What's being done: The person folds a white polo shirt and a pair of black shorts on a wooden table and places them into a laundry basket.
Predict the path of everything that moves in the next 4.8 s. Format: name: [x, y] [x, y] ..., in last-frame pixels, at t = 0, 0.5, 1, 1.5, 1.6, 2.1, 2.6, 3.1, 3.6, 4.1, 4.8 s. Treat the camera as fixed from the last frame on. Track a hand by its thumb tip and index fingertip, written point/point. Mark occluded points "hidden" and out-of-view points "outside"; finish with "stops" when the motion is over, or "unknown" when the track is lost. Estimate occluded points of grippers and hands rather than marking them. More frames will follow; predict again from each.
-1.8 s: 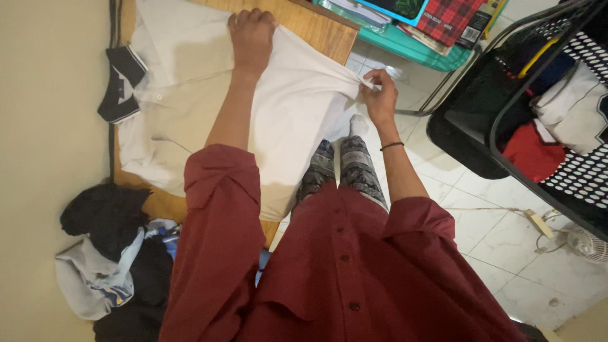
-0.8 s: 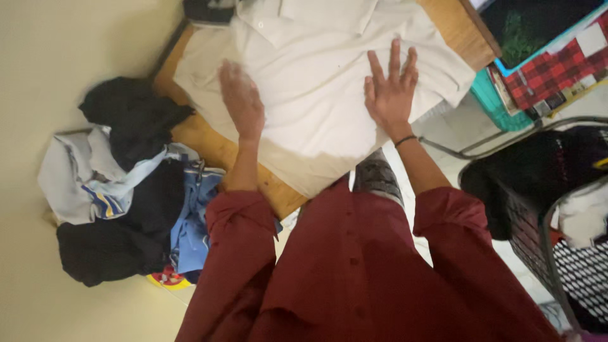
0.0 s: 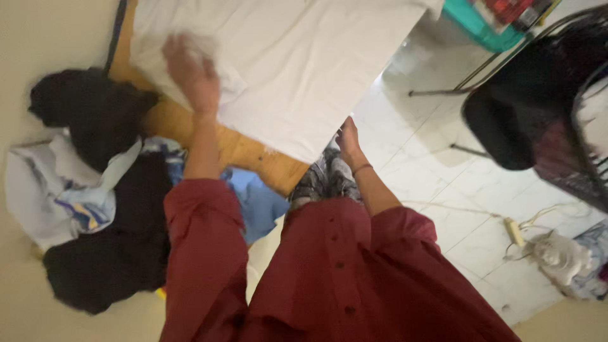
white polo shirt with black collar: [280, 57] [286, 68] [283, 55] [264, 41] [268, 37] [287, 34] [303, 17] [314, 10] outside outside outside
left hand: [207, 59]/[182, 34] [192, 68]/[154, 59] [153, 50]/[145, 48] [117, 39]/[98, 36] [116, 21]/[95, 10] outside [230, 7]/outside [225, 33]/[192, 18] outside outside outside
right hand: [345, 113]/[339, 111] [335, 141]/[325, 136] [365, 147]/[380, 134] [390, 109]/[387, 108] [392, 92]/[390, 92] [442, 26]/[440, 20] [410, 46]/[397, 46] outside outside outside outside

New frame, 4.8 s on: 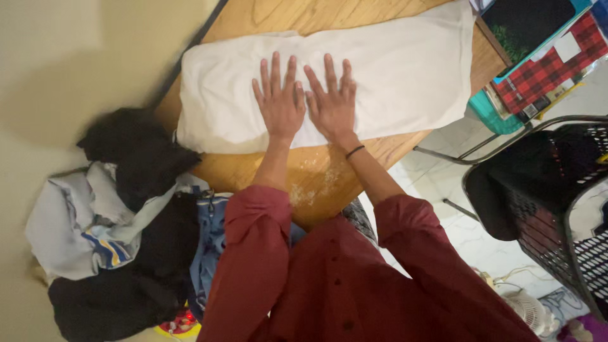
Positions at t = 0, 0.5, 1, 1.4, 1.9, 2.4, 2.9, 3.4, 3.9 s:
white polo shirt with black collar: [328, 84] [328, 84] [328, 84] [328, 84] [328, 84] [326, 92] [339, 108] [386, 20] [369, 78]
left hand: [298, 83]/[291, 57] [294, 80]/[287, 53] [293, 79]/[287, 51] [281, 86]/[271, 60] [227, 99]/[211, 78] [222, 96]/[220, 63] [241, 97]/[246, 86] [254, 66]/[256, 59] [261, 137]/[252, 127]
right hand: [315, 88]/[315, 64] [424, 44]/[442, 15] [378, 63]/[384, 36] [345, 75]/[355, 49] [397, 76]/[409, 51] [447, 61]/[443, 37] [454, 70]/[454, 55] [538, 44]/[545, 31] [479, 117]/[481, 98]

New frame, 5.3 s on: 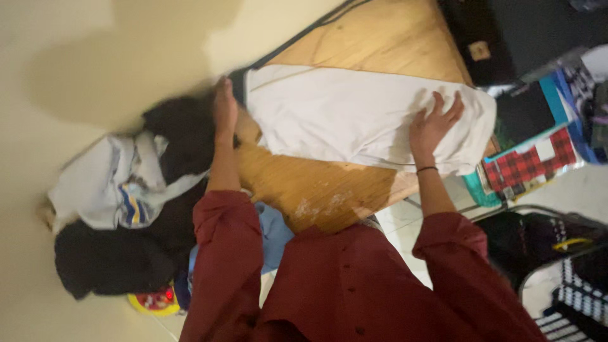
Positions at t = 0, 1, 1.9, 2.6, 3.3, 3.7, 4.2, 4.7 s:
white polo shirt with black collar: [363, 116] [357, 95] [346, 129] [360, 163] [366, 165] stops
left hand: [224, 85]/[229, 84] [261, 71]/[260, 73] [326, 145]/[322, 126] [370, 207]/[374, 196] [385, 209]/[389, 200] [384, 211]/[384, 205] [363, 196]/[366, 196] [358, 196]/[360, 192]
right hand: [424, 111]/[435, 93] [257, 54]/[250, 49] [415, 164]/[416, 147] [458, 221]/[452, 218] [476, 224]/[481, 222] [465, 219]/[470, 215] [468, 228]/[469, 217] [465, 225]/[463, 218]

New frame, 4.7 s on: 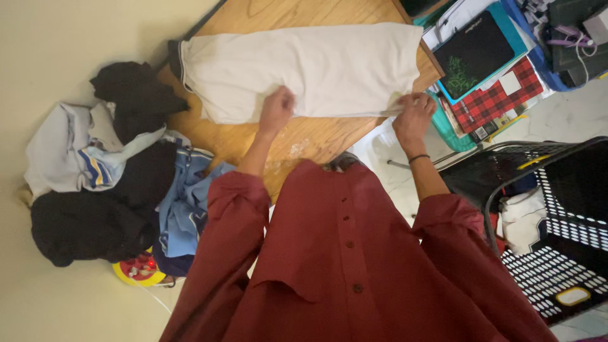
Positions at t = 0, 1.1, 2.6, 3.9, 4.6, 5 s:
white polo shirt with black collar: [299, 74] [292, 69] [287, 101] stops
left hand: [294, 104]/[296, 100] [267, 106]/[245, 75] [360, 135]/[363, 128] [404, 101]/[405, 77] [360, 74]/[367, 68] [368, 59]/[376, 55]
right hand: [404, 109]/[400, 102] [313, 83]/[318, 61] [383, 136]/[383, 136] [374, 141]/[375, 131] [385, 127]/[381, 127] [375, 146]/[379, 133]

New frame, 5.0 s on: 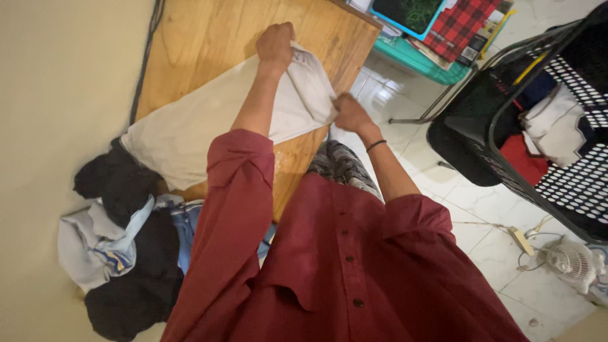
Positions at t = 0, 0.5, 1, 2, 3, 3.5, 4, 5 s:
white polo shirt with black collar: [228, 114] [232, 119] [235, 123] [237, 120] [237, 125] [230, 107] [208, 90] [195, 70]
left hand: [285, 42]/[289, 35] [302, 40]/[302, 44] [299, 51]/[304, 47] [314, 45]/[314, 41] [278, 104]/[273, 80] [235, 100]/[200, 88] [195, 136]/[153, 133] [143, 128]/[121, 124]
right hand: [334, 121]/[333, 107] [313, 108]/[325, 89] [329, 122]/[330, 100] [340, 104]/[340, 102] [340, 116]/[350, 115] [272, 71]/[264, 44] [269, 34]/[267, 7] [248, 65]/[239, 50]

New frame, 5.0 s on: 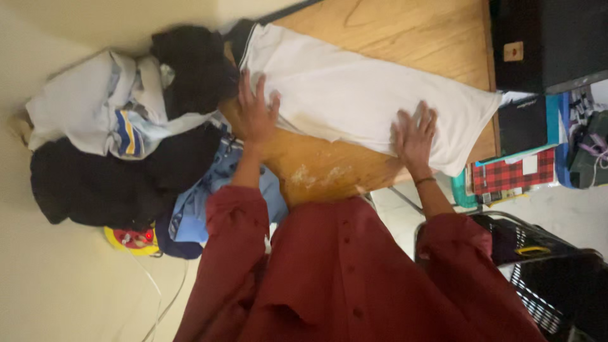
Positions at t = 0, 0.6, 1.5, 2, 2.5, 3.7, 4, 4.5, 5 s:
white polo shirt with black collar: [361, 97] [366, 93] [369, 82] [368, 104] [312, 161] [313, 167] [312, 157] [325, 157] [323, 131]
left hand: [277, 99]/[262, 78] [292, 117]/[272, 92] [331, 155]/[317, 119] [295, 154]/[309, 139] [244, 185]/[267, 181] [285, 159]/[282, 148] [281, 145]/[275, 150] [303, 160]/[304, 147] [315, 178]/[307, 162]
right hand: [397, 128]/[403, 112] [411, 94]/[417, 77] [385, 88]/[393, 64] [372, 140]/[377, 124] [318, 220]/[310, 203] [318, 200]/[332, 195] [331, 199]/[335, 196] [322, 174]/[335, 168] [339, 176]/[338, 161]

